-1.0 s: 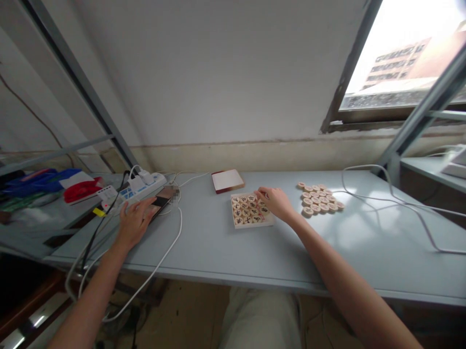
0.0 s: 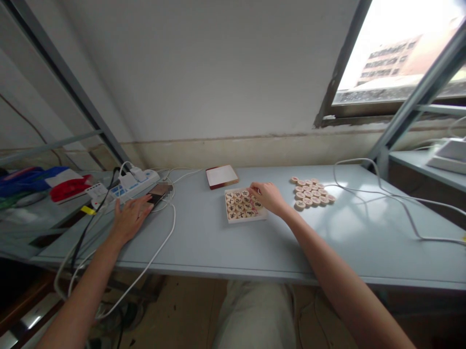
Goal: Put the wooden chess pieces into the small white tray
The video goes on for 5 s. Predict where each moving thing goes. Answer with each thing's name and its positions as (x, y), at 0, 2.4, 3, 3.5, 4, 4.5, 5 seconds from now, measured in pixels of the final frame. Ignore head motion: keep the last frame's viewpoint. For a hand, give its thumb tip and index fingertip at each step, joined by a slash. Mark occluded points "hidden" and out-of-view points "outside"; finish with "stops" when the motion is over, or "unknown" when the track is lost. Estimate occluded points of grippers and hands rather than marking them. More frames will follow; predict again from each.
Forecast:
smartphone with charging cable: (154, 199) (149, 202) (149, 202) (149, 202) (149, 202) (158, 204) (165, 215)
left hand: (151, 207)/(152, 197) (227, 191)/(228, 180) (228, 181)/(230, 182) (227, 179)/(230, 182) (148, 177)/(154, 180) (172, 204)/(157, 186) (135, 201)/(126, 193)
right hand: (249, 190)/(251, 194) (260, 211)/(259, 204) (261, 214)/(257, 205) (257, 198)/(257, 197) (259, 180)/(259, 183) (254, 180)/(252, 182) (288, 182)/(297, 176)

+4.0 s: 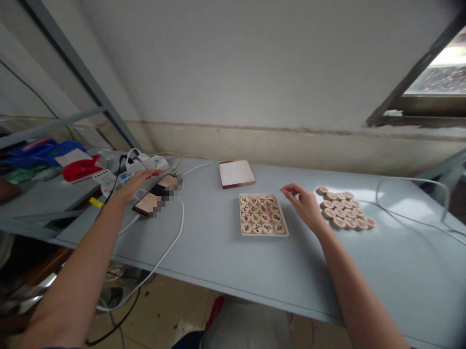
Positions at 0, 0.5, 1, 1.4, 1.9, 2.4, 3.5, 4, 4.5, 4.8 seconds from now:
smartphone with charging cable: (158, 195) (167, 199) (174, 216) (174, 216) (172, 216) (171, 211) (162, 197) stops
round wooden chess piece: (322, 191) (322, 191) (322, 191) (307, 185) (306, 187) (300, 192) (296, 196) (295, 195) (278, 193) (260, 195)
left hand: (157, 170)/(163, 171) (181, 202)/(166, 180) (142, 202)/(133, 190) (142, 222)/(130, 202) (165, 242)/(147, 210) (163, 232)/(143, 206) (142, 231)/(128, 213) (153, 199)/(144, 183) (228, 198)/(225, 193) (255, 187)/(255, 188)
right hand: (284, 191)/(282, 192) (279, 193)/(275, 192) (317, 195)/(330, 187) (306, 196)/(311, 186) (304, 194)/(306, 182) (301, 194)/(301, 192) (296, 197)/(295, 195) (297, 199)/(295, 195) (280, 197)/(278, 192) (260, 202)/(258, 194)

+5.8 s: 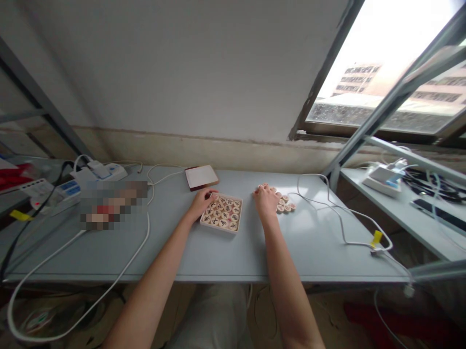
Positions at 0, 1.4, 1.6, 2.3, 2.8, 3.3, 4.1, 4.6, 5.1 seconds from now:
round wooden chess piece: (256, 194) (221, 200) (221, 200) (221, 200) (221, 200) (221, 200) (221, 200) (221, 200) hidden
round wooden chess piece: hidden (253, 190) (247, 191) (234, 195) (232, 199) (229, 200) (229, 200) (229, 200) hidden
round wooden chess piece: hidden hidden hidden hidden hidden hidden (248, 195) (236, 202) (235, 202)
right hand: (255, 191)/(257, 192) (254, 192)/(249, 189) (245, 190)/(242, 185) (232, 194)/(233, 195) (230, 199)/(235, 203) (238, 191)/(239, 198) (249, 194)/(248, 192) (237, 206)/(235, 200) (264, 192)/(269, 187)

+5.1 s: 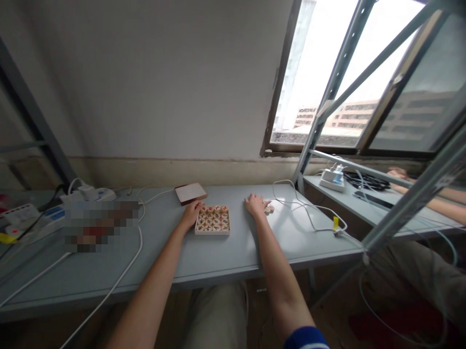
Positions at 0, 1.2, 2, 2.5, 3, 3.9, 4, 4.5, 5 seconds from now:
round wooden chess piece: (248, 201) (204, 212) (202, 216) (202, 216) hidden hidden hidden hidden hidden
round wooden chess piece: hidden hidden (242, 200) (227, 199) (210, 214) (210, 215) (210, 215) hidden hidden
round wooden chess piece: hidden hidden hidden (243, 216) (246, 216) (251, 216) (251, 215) (225, 211) (225, 213)
left hand: (203, 204)/(205, 206) (202, 201)/(195, 194) (206, 210)/(206, 205) (206, 208)/(207, 207) (207, 210)/(207, 207) (210, 213)/(207, 207) (209, 211)/(207, 206) (208, 211)/(206, 206) (207, 211)/(205, 202)
right hand: (247, 200)/(251, 196) (205, 219)/(201, 212) (247, 202)/(241, 200) (225, 201)/(224, 195) (213, 217)/(209, 211) (250, 217)/(248, 214) (251, 219)/(249, 217) (228, 215)/(226, 210) (222, 217)/(223, 213)

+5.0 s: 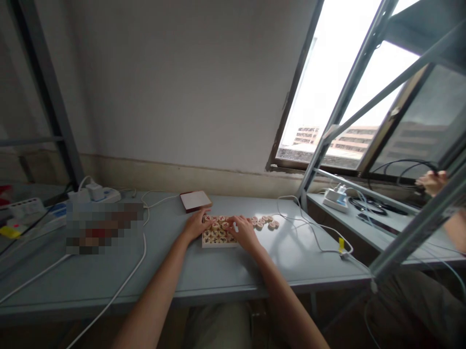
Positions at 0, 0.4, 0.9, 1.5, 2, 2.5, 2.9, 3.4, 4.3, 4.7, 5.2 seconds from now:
round wooden chess piece: hidden hidden (244, 226) (233, 226) (230, 222) (230, 225) (230, 225) (230, 225) hidden hidden hidden
round wooden chess piece: hidden hidden hidden hidden hidden hidden (251, 225) (240, 221) (213, 229) (210, 229) (207, 231)
right hand: (227, 227)/(228, 224) (228, 226)/(226, 221) (245, 226)/(247, 224) (232, 224)/(234, 226) (231, 224)/(231, 218) (233, 224)/(232, 219) (248, 224)/(247, 217) (242, 228)/(236, 220) (212, 235)/(212, 229) (213, 235)/(210, 230) (241, 231)/(245, 226)

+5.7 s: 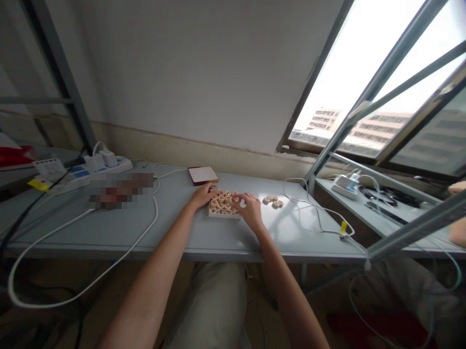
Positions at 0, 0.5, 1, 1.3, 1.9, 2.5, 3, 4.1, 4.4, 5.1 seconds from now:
round wooden chess piece: (235, 202) (225, 206) (222, 204) hidden hidden hidden hidden hidden hidden hidden
round wooden chess piece: (258, 204) (258, 204) (249, 203) (234, 203) (228, 205) (229, 205) (229, 205) (229, 205) (229, 205) hidden
round wooden chess piece: (265, 201) (265, 201) (265, 201) (265, 201) (265, 201) (265, 200) (250, 201) (237, 206) (237, 206) hidden
round wooden chess piece: hidden hidden hidden hidden hidden hidden hidden hidden (260, 202) (216, 211)
right hand: (235, 202)/(235, 198) (229, 206)/(227, 206) (248, 203)/(247, 198) (232, 207)/(231, 200) (225, 211)/(224, 209) (266, 204)/(263, 199) (248, 201)/(249, 200) (256, 199)/(254, 190) (258, 205)/(257, 198) (216, 212)/(216, 202)

